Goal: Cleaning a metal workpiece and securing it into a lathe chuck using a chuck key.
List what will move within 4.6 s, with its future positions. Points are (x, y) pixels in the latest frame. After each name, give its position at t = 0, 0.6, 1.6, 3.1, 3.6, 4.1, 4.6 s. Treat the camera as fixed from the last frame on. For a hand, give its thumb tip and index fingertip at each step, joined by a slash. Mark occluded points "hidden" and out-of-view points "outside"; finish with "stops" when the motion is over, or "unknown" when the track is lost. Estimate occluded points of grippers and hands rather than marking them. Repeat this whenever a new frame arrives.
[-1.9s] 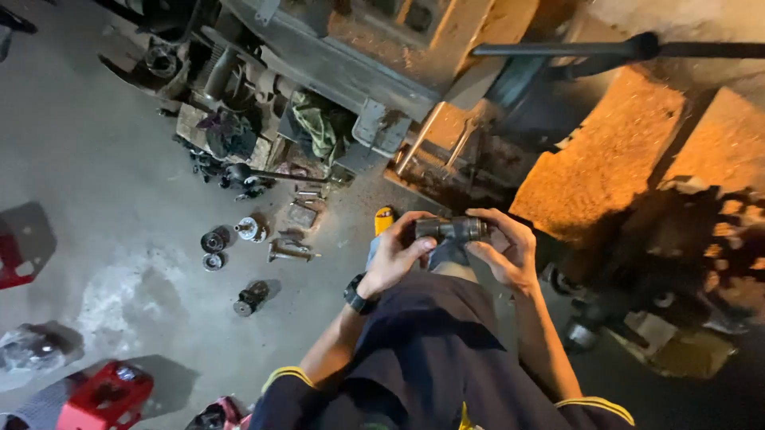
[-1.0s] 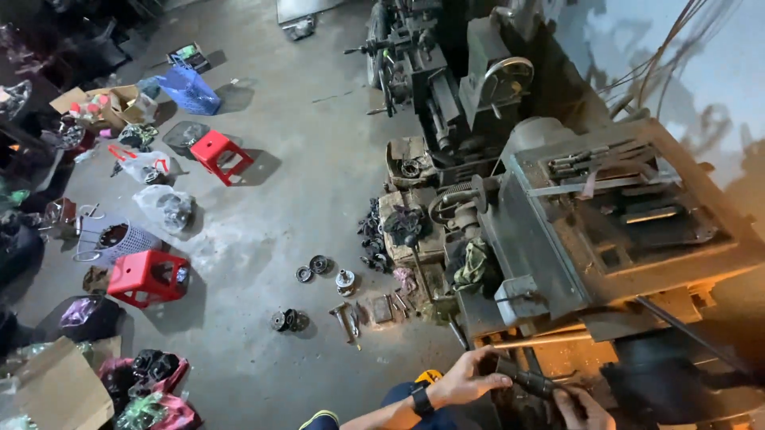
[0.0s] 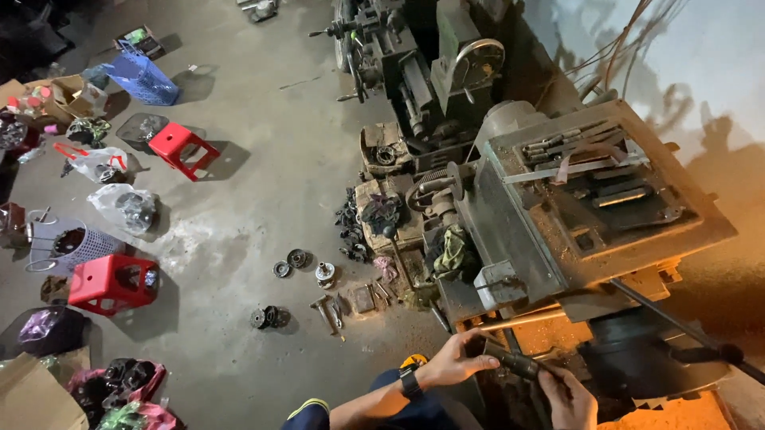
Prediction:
stepped metal shaft workpiece: (500, 355) (494, 353) (423, 282) (413, 274) (483, 318) (419, 291) (340, 305)
dark metal sleeve: (525, 367) (518, 366) (488, 385) (619, 205) hidden hidden hidden
green rag: (453, 251) (453, 251) (453, 251) (453, 251) (453, 251) (453, 251) (448, 230)
left hand: (497, 360)/(501, 343) (489, 357)/(495, 344) (411, 281)/(407, 290) (404, 279)/(405, 278) (470, 325)/(475, 302) (407, 291)/(407, 300) (336, 310)/(342, 311)
right hand: (544, 368)/(543, 372) (537, 361)/(528, 363) (486, 372)/(485, 381) (613, 202)/(621, 196) (472, 379)/(487, 371) (442, 317)/(448, 311) (445, 243)/(453, 244)

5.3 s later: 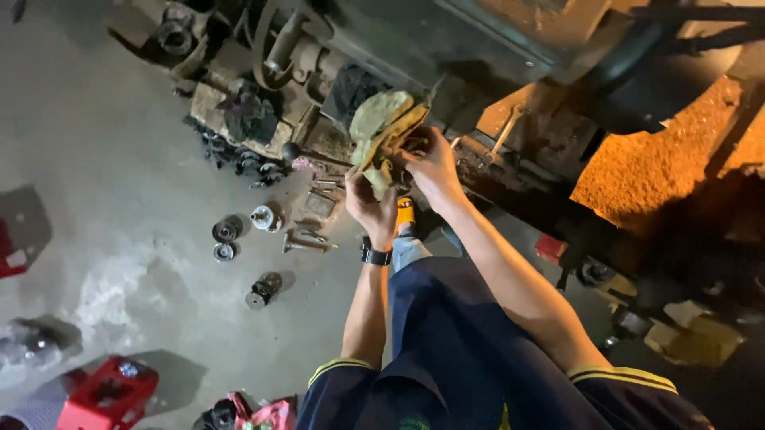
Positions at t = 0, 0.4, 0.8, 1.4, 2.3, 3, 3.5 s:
stepped metal shaft workpiece: hidden hidden hidden (343, 190) (639, 206) (693, 104) (699, 103)
green rag: (382, 129) (390, 140) (376, 154) (385, 110) (596, 86) hidden hidden
T-handle chuck key: (717, 21) (717, 21) (717, 21) (717, 21) (717, 21) outside outside
left hand: (383, 175)/(369, 168) (373, 161)/(391, 174) (382, 188)/(373, 173) (350, 203)/(338, 196) (680, 217)/(697, 210) outside outside
right hand: (379, 149)/(395, 131) (379, 157)/(385, 156) (380, 145)/(385, 155) (391, 87)/(405, 100) (654, 215)/(644, 207) (732, 119)/(709, 110) (733, 117)/(722, 110)

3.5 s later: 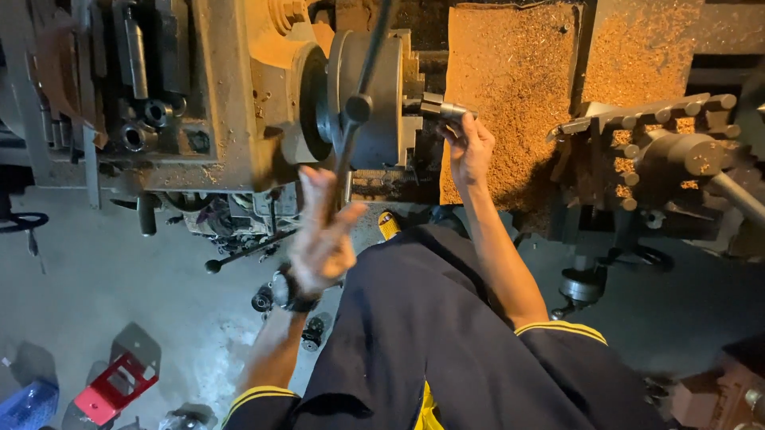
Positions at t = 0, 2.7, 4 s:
T-handle chuck key: (357, 109) (344, 80) (465, 244)
left hand: (341, 219)/(365, 202) (300, 136)/(297, 129) (285, 226)/(285, 227)
right hand: (470, 115)/(456, 113) (378, 77)/(381, 44) (455, 263)/(455, 252)

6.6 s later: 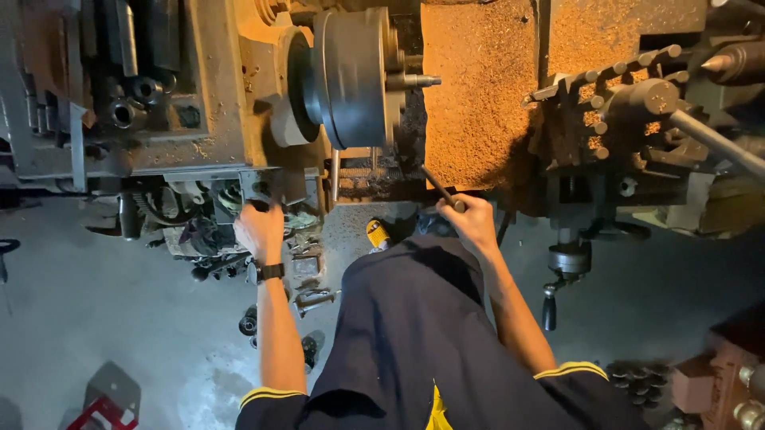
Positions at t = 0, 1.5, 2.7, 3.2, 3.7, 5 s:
T-handle chuck key: (449, 198) (448, 218) (456, 221) (357, 19) hidden (323, 60)
left hand: (268, 206)/(268, 214) (272, 219)/(257, 203) (270, 220)/(260, 207) (247, 273)/(239, 266) (262, 243)/(253, 232) (361, 106)/(358, 34)
right hand: (441, 207)/(443, 209) (444, 232)/(444, 227) (457, 225)/(443, 212) (368, 32)/(349, 16) unknown

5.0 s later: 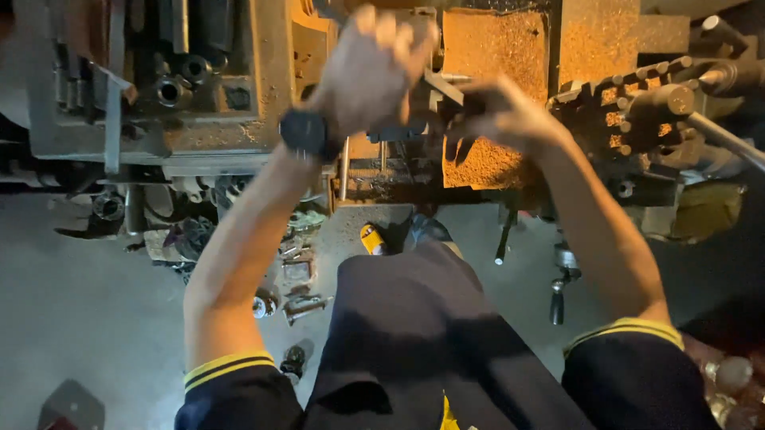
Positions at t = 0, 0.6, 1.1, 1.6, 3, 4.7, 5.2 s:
T-handle chuck key: (388, 48) (411, 210) outside outside outside hidden hidden
left hand: (418, 95)/(429, 23) (408, 225)/(396, 208) outside outside (459, 26)/outside unknown
right hand: (451, 140)/(438, 122) (512, 202)/(525, 165) (485, 213)/(481, 204) (475, 202)/(472, 198) (623, 289)/(636, 272) unknown

